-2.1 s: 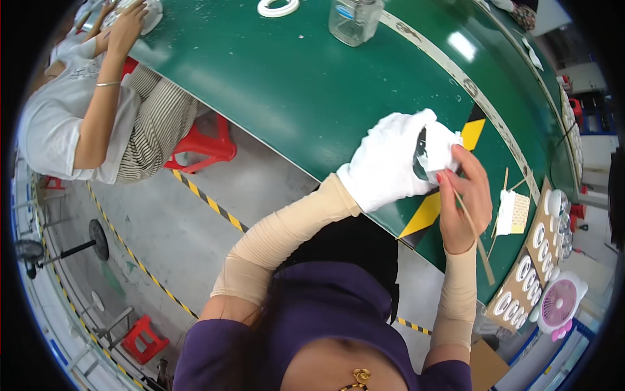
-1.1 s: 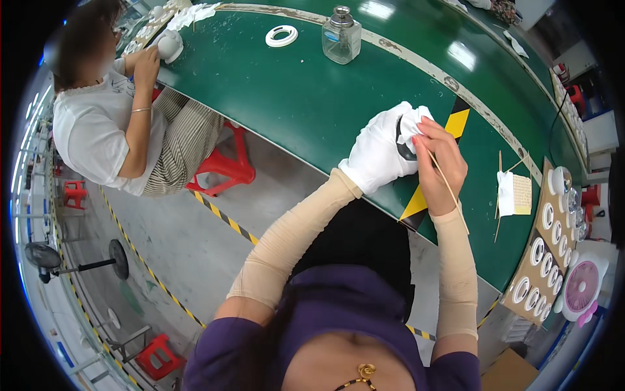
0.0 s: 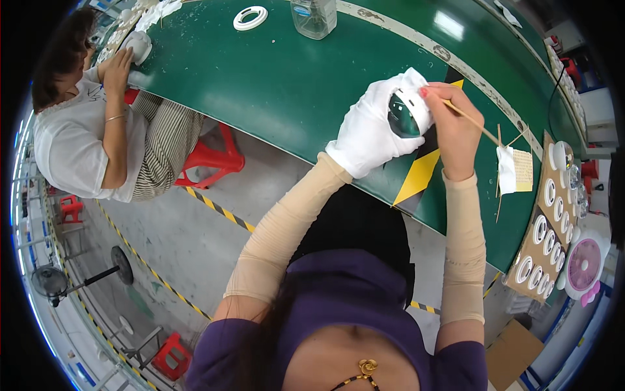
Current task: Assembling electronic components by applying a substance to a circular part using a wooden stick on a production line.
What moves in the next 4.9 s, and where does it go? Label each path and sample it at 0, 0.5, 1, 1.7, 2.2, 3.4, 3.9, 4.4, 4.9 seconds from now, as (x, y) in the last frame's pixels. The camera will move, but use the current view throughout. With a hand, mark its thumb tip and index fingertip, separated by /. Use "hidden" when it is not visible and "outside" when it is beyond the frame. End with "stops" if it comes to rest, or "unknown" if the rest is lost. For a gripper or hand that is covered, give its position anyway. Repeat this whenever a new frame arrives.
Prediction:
small white wiping cloth: (416, 84) (407, 121) (407, 122) (405, 122) (407, 129) (413, 139) stops
thin wooden stick: (469, 119) (467, 162) (457, 179) (456, 180) (456, 189) (457, 184) (435, 205) (453, 132) (449, 180)
left hand: (419, 143)/(403, 79) (419, 145)/(401, 78) (422, 147)/(402, 81) (418, 139)/(401, 79) (413, 130)/(404, 79) (419, 146)/(402, 83) (417, 145)/(402, 83) (429, 151)/(415, 97) (422, 148)/(411, 90)
right hand: (426, 94)/(428, 95) (417, 124)/(424, 120) (414, 127)/(421, 125) (414, 125)/(419, 126) (411, 129)/(420, 131) (415, 136)/(421, 135) (427, 146)/(423, 137) (461, 135)/(453, 133) (438, 162)/(439, 155)

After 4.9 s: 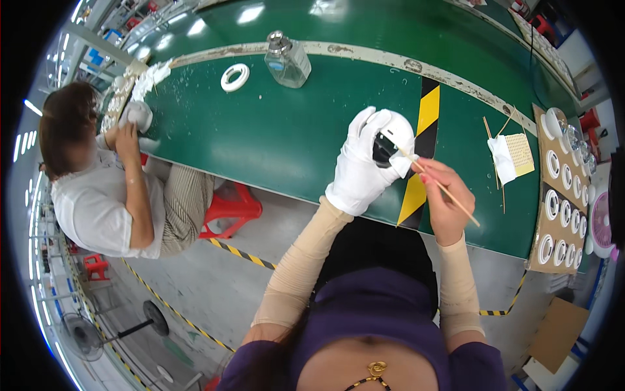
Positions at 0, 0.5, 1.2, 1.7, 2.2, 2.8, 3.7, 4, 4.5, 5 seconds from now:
thin wooden stick: (441, 189) (431, 196) (424, 188) (424, 197) (442, 189) (482, 206) hidden hidden (479, 187) (479, 187)
thin wooden stick: hidden hidden hidden hidden hidden hidden hidden hidden (541, 181) (526, 200)
left hand: (412, 165)/(387, 115) (405, 164)/(381, 110) (404, 166)/(383, 113) (402, 164)/(385, 112) (406, 162)/(385, 111) (403, 162)/(391, 110) (396, 164)/(383, 107) (394, 163)/(381, 107) (402, 163)/(380, 105) (402, 163)/(378, 104)
right hand: (428, 175)/(427, 169) (415, 183)/(416, 180) (410, 173)/(411, 171) (401, 166)/(409, 166) (405, 158)/(412, 153) (428, 145)/(425, 124) (507, 188)/(512, 183) (516, 185)/(519, 171) (539, 178)/(534, 179) (517, 186)/(515, 185)

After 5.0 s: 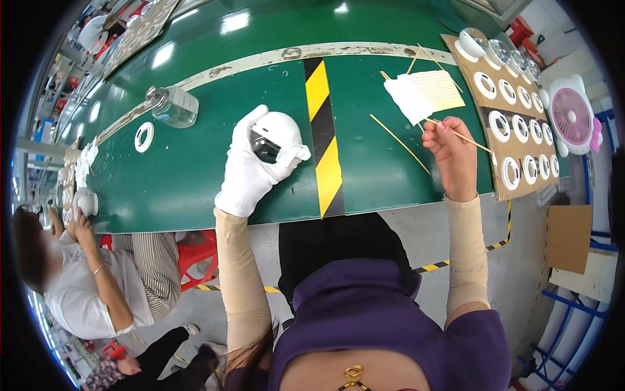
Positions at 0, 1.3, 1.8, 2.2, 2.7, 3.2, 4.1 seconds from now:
thin wooden stick: (459, 135) (330, 182) (326, 192) (330, 179) (322, 180) (323, 174) (333, 176)
right hand: (443, 124)/(441, 124) (302, 156)/(299, 149) (301, 163)/(297, 159) (303, 159)/(304, 155) (292, 151)/(290, 149) (293, 148)/(292, 147) (294, 149)/(294, 146)

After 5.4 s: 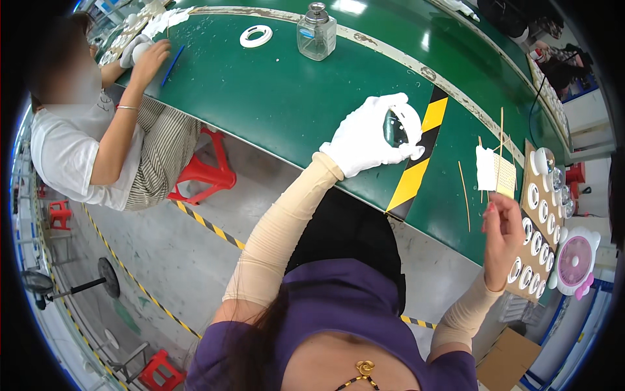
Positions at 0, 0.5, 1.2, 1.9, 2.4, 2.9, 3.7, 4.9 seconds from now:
thin wooden stick: (491, 198) (447, 171) (441, 174) (428, 174) (429, 185) (427, 186) (484, 200) (436, 180)
left hand: (416, 157)/(397, 98) (397, 146)/(408, 106) (399, 149)/(410, 104) (402, 151)/(411, 105) (401, 154)/(412, 106) (398, 151)/(410, 104) (402, 145)/(399, 123) (411, 153)/(400, 100)
right hand: (489, 207)/(491, 189) (478, 186)/(470, 173) (416, 145)/(419, 138) (411, 141)/(414, 143) (414, 142)/(415, 149) (410, 135)/(412, 141) (454, 141)/(437, 143) (410, 156)/(416, 152)

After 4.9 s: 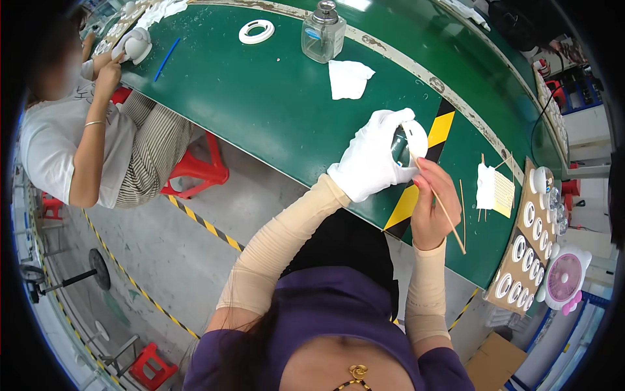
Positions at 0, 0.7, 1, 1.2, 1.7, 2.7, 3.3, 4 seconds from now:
right hand: (414, 175)/(420, 172) (414, 164)/(416, 162) (414, 165)/(417, 163) (413, 158)/(416, 157) (413, 158)/(417, 156) (411, 156)/(417, 157) (411, 156)/(417, 157) (413, 150)/(420, 152)

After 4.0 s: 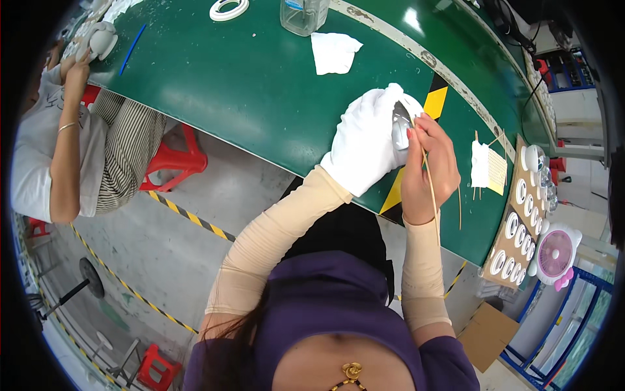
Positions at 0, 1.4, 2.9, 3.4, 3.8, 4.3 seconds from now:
thin wooden stick: (430, 183) (433, 180) (470, 199) (454, 183) (441, 184) (429, 184)
right hand: (410, 130)/(418, 133) (413, 130)/(417, 127) (437, 138)/(440, 131) (425, 148)/(427, 139) (416, 150)/(420, 152) (413, 142)/(419, 141)

